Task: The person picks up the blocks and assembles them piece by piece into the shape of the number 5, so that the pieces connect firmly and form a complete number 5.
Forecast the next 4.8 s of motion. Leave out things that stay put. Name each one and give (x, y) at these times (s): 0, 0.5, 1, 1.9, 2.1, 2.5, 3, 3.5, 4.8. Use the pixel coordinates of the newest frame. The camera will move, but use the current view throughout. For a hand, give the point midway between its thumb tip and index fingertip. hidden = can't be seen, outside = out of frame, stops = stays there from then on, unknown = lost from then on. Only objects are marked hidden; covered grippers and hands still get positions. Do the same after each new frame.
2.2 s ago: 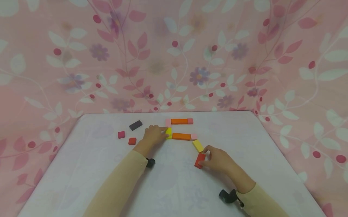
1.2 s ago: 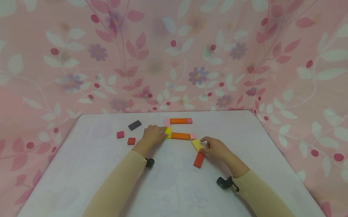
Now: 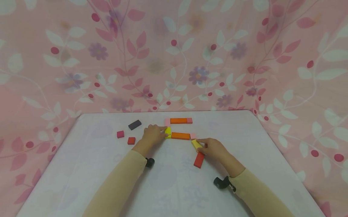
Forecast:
left hand: (166, 132) (166, 132) (166, 132) (166, 132) (166, 132) (166, 132) (166, 132) (166, 133) (146, 125)
right hand: (196, 147) (196, 146) (200, 148) (200, 160) stops

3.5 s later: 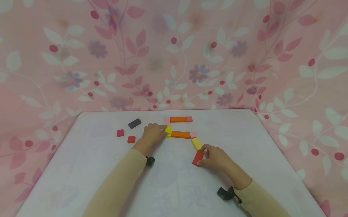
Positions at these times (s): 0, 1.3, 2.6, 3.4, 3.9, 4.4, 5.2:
black rectangular block: (134, 123) hidden (136, 124) (145, 134) (156, 143) (167, 154) (179, 163)
left hand: (166, 131) (146, 124) (131, 126) (142, 136) (152, 146) (164, 156) (176, 167)

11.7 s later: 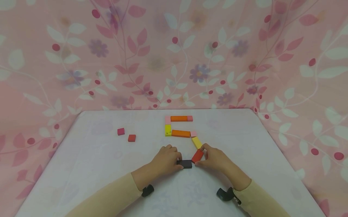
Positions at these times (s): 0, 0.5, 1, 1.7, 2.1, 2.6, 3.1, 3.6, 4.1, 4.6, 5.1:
red square block: (132, 138) (132, 138) (132, 138) (132, 138) (132, 138) (132, 138) (134, 140) (141, 145) (153, 153) (161, 158) (167, 161)
left hand: (180, 167) (179, 163) (163, 150) (140, 140) (133, 139) (130, 138) (132, 140) (139, 146) (151, 153) (160, 159) (166, 162)
right hand: (198, 159) (199, 157) (197, 157) (191, 161) (189, 163) (188, 164) stops

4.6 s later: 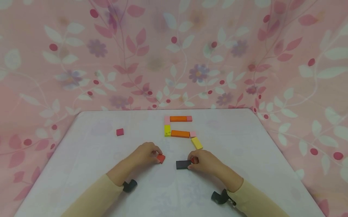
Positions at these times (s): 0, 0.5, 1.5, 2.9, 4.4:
red square block: (161, 159) (167, 162) (171, 162) stops
left hand: (160, 159) (166, 162) (170, 163) stops

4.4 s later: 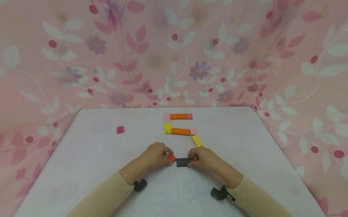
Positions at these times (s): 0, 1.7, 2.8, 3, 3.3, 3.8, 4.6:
magenta square block: (120, 130) hidden (121, 130) (122, 131) (127, 134) (141, 140) (159, 149)
left hand: (171, 160) (127, 130) (118, 130) (120, 131) (125, 134) (140, 141) (159, 151)

